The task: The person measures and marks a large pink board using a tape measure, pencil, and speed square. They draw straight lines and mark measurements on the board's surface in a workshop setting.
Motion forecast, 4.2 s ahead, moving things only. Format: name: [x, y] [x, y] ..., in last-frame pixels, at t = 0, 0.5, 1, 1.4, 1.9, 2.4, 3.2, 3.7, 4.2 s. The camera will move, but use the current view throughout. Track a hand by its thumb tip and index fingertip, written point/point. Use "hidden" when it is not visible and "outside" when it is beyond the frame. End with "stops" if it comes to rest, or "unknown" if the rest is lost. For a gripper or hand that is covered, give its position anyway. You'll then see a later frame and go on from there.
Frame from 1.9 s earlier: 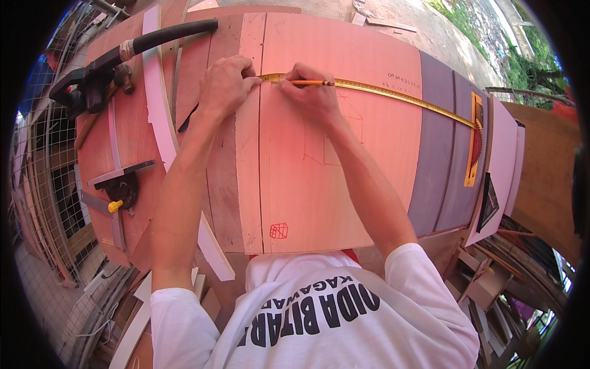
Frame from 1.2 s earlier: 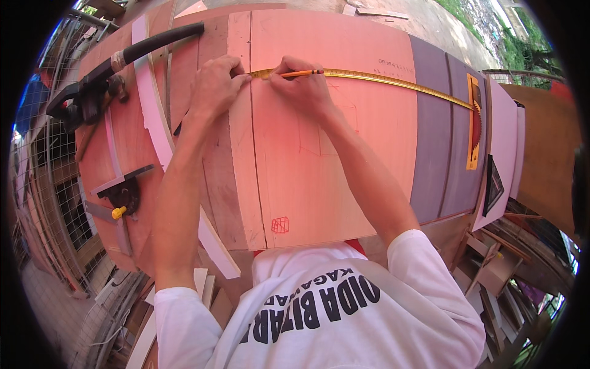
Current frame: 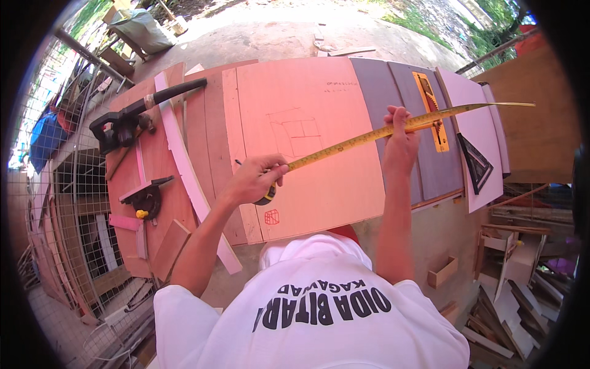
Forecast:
yellow and black tape measure: [265, 193] [319, 221] [366, 219] [365, 237] [188, 295] [122, 243] stops
orange pencil: [419, 127] [454, 138] [418, 174] [385, 211] [342, 204] [271, 264] [267, 248] [224, 260] [245, 267]
long pale pink wood strip: [186, 171] [186, 171] [186, 171] [186, 171] [186, 171] [186, 171] [214, 176] [192, 179] [177, 176]
left hand: [285, 167]/[284, 175] [334, 230]/[325, 221] [381, 224]/[370, 224] [380, 229]/[369, 230] [204, 277]/[189, 278] [132, 238]/[121, 232] [188, 212]/[168, 202] [183, 248]/[160, 236] [193, 221]/[178, 207]
right hand: [404, 107]/[389, 111] [447, 125]/[428, 132] [405, 167]/[393, 180] [376, 214]/[360, 206] [339, 213]/[348, 215] [261, 275]/[273, 270] [264, 263]/[270, 243] [229, 268]/[229, 247] [245, 258]/[254, 254]

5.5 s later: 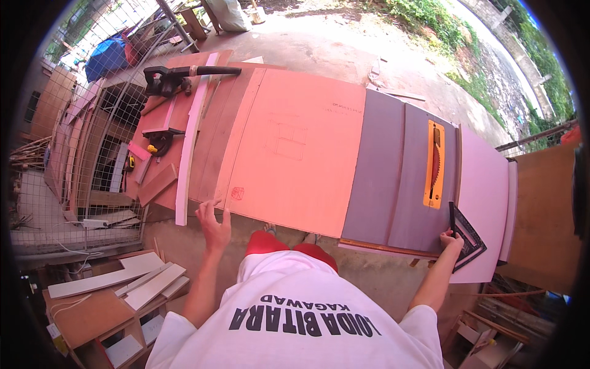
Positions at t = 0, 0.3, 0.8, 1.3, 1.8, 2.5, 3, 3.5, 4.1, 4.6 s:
orange pencil: [454, 235] [439, 227] [351, 184] [315, 123] [332, 68] [341, 76] [311, 107] [356, 72] [347, 84] [326, 89]
black triangular speed square: [466, 239] [470, 263] [331, 109] [264, 106] [268, 97] [291, 93] [271, 64] [282, 91] [281, 91] [285, 113]
left hand: [225, 211]/[219, 201] [218, 229]/[216, 221] [284, 131]/[302, 118] [250, 117]/[254, 116] [255, 109]/[260, 117] [289, 143]/[288, 138] [290, 154]/[285, 130] [262, 163]/[253, 107] [253, 123]/[259, 111] [275, 127]/[278, 123]
right hand: [456, 233]/[452, 231] [467, 278]/[461, 274] [339, 168]/[350, 166] [306, 110]/[310, 91] [332, 57]/[331, 42] [304, 88]/[317, 87] [283, 124]/[294, 93] [325, 79]/[323, 73] [326, 85]/[320, 85] [324, 89]/[330, 76]

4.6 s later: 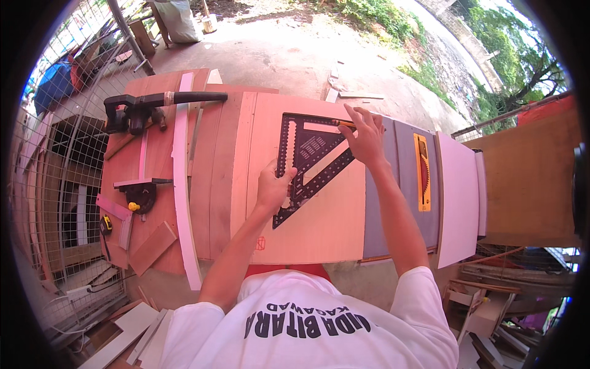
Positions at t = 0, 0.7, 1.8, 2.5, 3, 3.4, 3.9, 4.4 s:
orange pencil: [345, 124] [310, 98] [297, 97] [295, 97] [296, 96] [299, 97] [340, 104] [339, 101]
black triangular speed square: [309, 153] [301, 117] [289, 123] stops
left hand: [294, 168]/[294, 162] [300, 150]/[288, 130] [296, 148]/[280, 136] [295, 148]/[279, 136] [293, 147]/[279, 136] [295, 147]/[282, 136] [292, 151]/[277, 136] [308, 158]/[291, 138]
right hand: [343, 123]/[347, 108] [315, 98]/[313, 91] [301, 97]/[299, 93] [298, 98]/[297, 93] [299, 97]/[298, 92] [300, 96]/[300, 92] [339, 105]/[337, 103] [339, 104]/[339, 102]

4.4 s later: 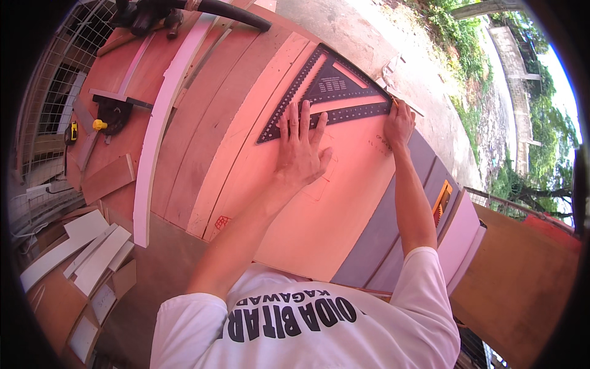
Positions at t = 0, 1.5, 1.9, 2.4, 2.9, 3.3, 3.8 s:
orange pencil: [395, 101] [293, 59] [298, 60] [313, 49] [340, 25] [336, 32] [319, 51]
left hand: [330, 147]/[323, 114] [338, 161]/[325, 114] [339, 165]/[324, 117] [338, 162]/[324, 116] stops
right hand: [394, 104]/[394, 100] [275, 68]/[293, 82] [277, 72]/[294, 85] [289, 56]/[302, 69] [318, 25]/[328, 34] [325, 34]/[328, 41] [306, 55]/[313, 62]

